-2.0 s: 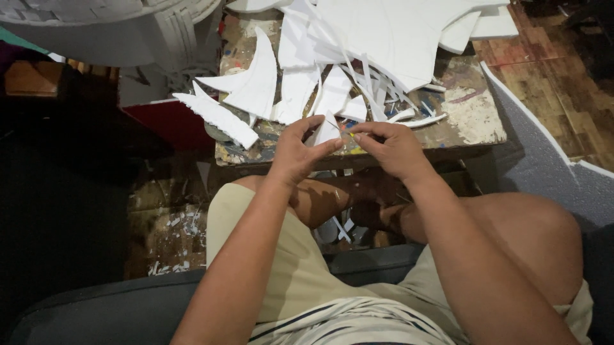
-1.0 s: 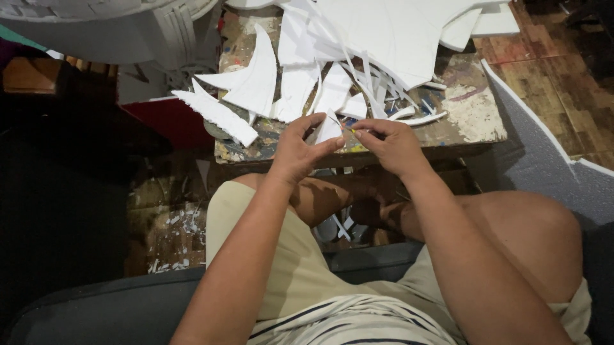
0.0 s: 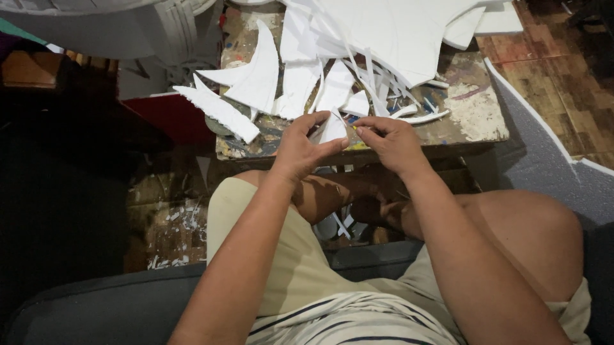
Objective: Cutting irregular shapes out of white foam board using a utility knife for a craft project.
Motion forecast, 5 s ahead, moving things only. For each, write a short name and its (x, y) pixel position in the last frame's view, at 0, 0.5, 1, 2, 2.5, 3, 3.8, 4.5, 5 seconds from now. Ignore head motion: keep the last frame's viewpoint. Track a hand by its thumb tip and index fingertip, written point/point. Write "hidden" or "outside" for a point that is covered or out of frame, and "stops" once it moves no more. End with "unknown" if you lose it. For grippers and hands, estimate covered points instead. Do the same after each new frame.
curved horn-shaped white foam piece: (331, 131) (334, 132) (335, 133) (339, 134) (339, 135) (337, 131) (329, 138) (360, 139) (364, 139)
yellow utility knife: (354, 127) (354, 128) (353, 126) (358, 125) (358, 127) (364, 127) (359, 141) (385, 119) (389, 116)
left hand: (350, 144)/(328, 115) (352, 144)/(329, 115) (353, 145)/(331, 115) (355, 148)/(334, 116) (355, 149)/(334, 117) (353, 146)/(334, 113) (337, 120)/(315, 109) (359, 113)/(347, 101) (360, 97)/(349, 93)
right hand: (357, 128)/(356, 123) (356, 128)/(354, 121) (355, 128)/(354, 121) (359, 126)/(358, 118) (360, 128)/(359, 121) (364, 130)/(363, 123) (336, 139)/(341, 138) (366, 126)/(368, 125) (371, 127)/(372, 123)

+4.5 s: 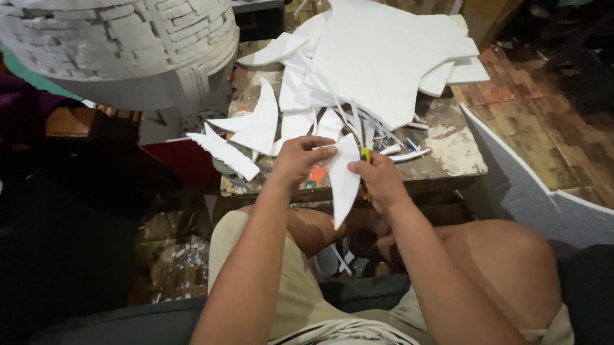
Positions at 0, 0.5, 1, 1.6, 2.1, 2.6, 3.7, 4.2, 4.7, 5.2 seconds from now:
curved horn-shaped white foam piece: (343, 174) (346, 174) (352, 176) (354, 178) (351, 172) (337, 179) (313, 147) (301, 146) (295, 146) (293, 146)
yellow utility knife: (366, 156) (367, 154) (371, 154) (375, 152) (378, 150) (371, 159) (355, 167) (342, 171) (333, 175) (329, 180)
left hand: (340, 152)/(331, 142) (339, 139)/(332, 135) (344, 150)/(339, 143) (329, 146)/(326, 149) (321, 158)/(322, 144) (326, 183)/(330, 172) (335, 165)/(329, 170) (319, 162)/(313, 164) (307, 165)/(301, 165) (306, 163)/(299, 165)
right hand: (349, 163)/(351, 162) (352, 164)/(353, 160) (352, 167)/(356, 162) (357, 169)/(359, 160) (356, 162)/(359, 155) (349, 166)/(354, 161) (335, 166)/(337, 164) (344, 176)/(345, 162) (335, 179)/(328, 164) (333, 188)/(324, 173)

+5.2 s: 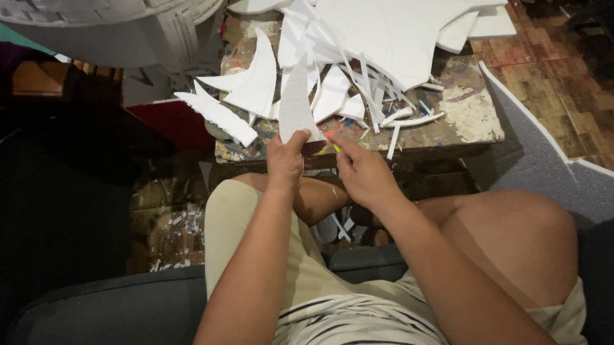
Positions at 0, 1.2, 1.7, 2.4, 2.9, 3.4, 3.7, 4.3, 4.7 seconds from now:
yellow utility knife: (337, 148) (332, 146) (332, 144) (331, 146) (333, 145) (331, 144) (331, 143) (335, 148) (348, 134)
right hand: (342, 156)/(331, 140) (339, 155)/(330, 138) (338, 155)/(330, 140) (340, 156)/(330, 141) (338, 155)/(329, 140) (339, 156)/(329, 139) (338, 154)/(329, 140) (336, 153)/(336, 124) (349, 139)/(355, 118)

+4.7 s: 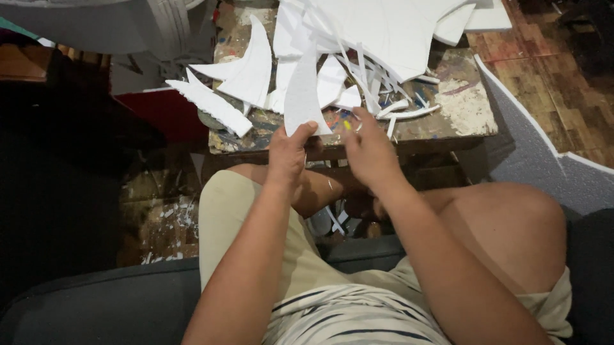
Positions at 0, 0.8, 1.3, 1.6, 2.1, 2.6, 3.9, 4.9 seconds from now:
curved horn-shaped white foam piece: (303, 99) (313, 104) (314, 119) (320, 138) (353, 159) (356, 156) (373, 96) (352, 141)
yellow utility knife: (346, 126) (366, 133) (361, 131) (369, 122) (375, 136) (369, 142) (397, 82) (373, 137)
left hand: (318, 123)/(310, 127) (326, 127)/(316, 129) (304, 89)/(300, 91) (302, 98)/(306, 91) (328, 112)/(321, 86) (330, 112)/(318, 88) (365, 45)/(360, 27) (339, 101)/(336, 83)
right hand: (348, 131)/(353, 109) (350, 124)/(353, 124) (339, 138)/(344, 137) (367, 103)/(354, 124) (368, 120)/(361, 137) (358, 125)/(355, 137) (400, 58)/(390, 71) (361, 122)/(364, 129)

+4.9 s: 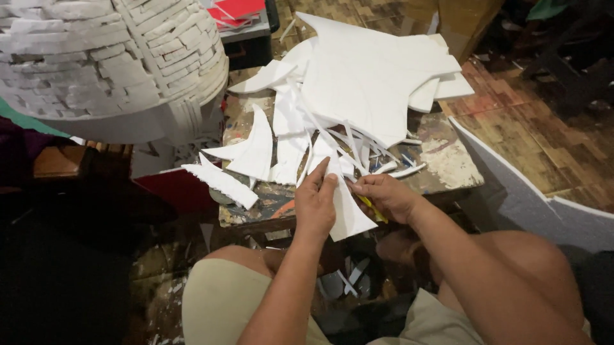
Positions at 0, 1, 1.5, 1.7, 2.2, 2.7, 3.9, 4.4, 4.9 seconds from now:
curved horn-shaped white foam piece: (346, 206) (349, 205) (349, 207) (351, 207) (352, 208) (353, 210) (365, 220) (357, 206) (332, 175)
yellow utility knife: (366, 200) (365, 202) (363, 199) (363, 198) (363, 197) (365, 197) (404, 157) (381, 160) (416, 164)
left hand: (330, 173)/(326, 158) (331, 173)/(325, 158) (333, 175)/(327, 158) (335, 175)/(329, 159) (336, 176)/(331, 159) (337, 176)/(333, 160) (351, 186)/(349, 166) (360, 199)/(338, 166) (330, 188)/(316, 170)
right hand: (352, 189)/(356, 194) (346, 186)/(348, 192) (349, 186)/(351, 193) (351, 185)/(352, 190) (350, 179)/(351, 185) (350, 184)/(352, 187) (420, 135)/(408, 142) (362, 153)/(365, 155) (416, 130)/(414, 139)

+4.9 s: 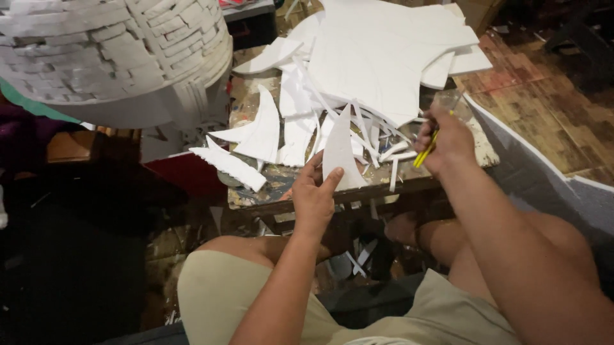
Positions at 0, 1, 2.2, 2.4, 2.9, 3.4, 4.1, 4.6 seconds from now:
curved horn-shaped white foam piece: (341, 156) (341, 115) (311, 147) stops
yellow utility knife: (429, 144) (391, 160) (352, 158) (353, 158) (350, 167) (349, 167) (345, 162) (344, 162)
left hand: (339, 170)/(324, 151) (348, 166)/(321, 142) (315, 150)/(312, 144) (316, 145)/(314, 144) (314, 142)/(315, 147) stops
right hand: (429, 108)/(427, 118) (372, 141)/(378, 138) (350, 169)/(346, 145) (352, 169)/(343, 146) (352, 179)/(343, 152) (349, 179)/(341, 153) (343, 168)/(337, 146) (342, 170)/(335, 147)

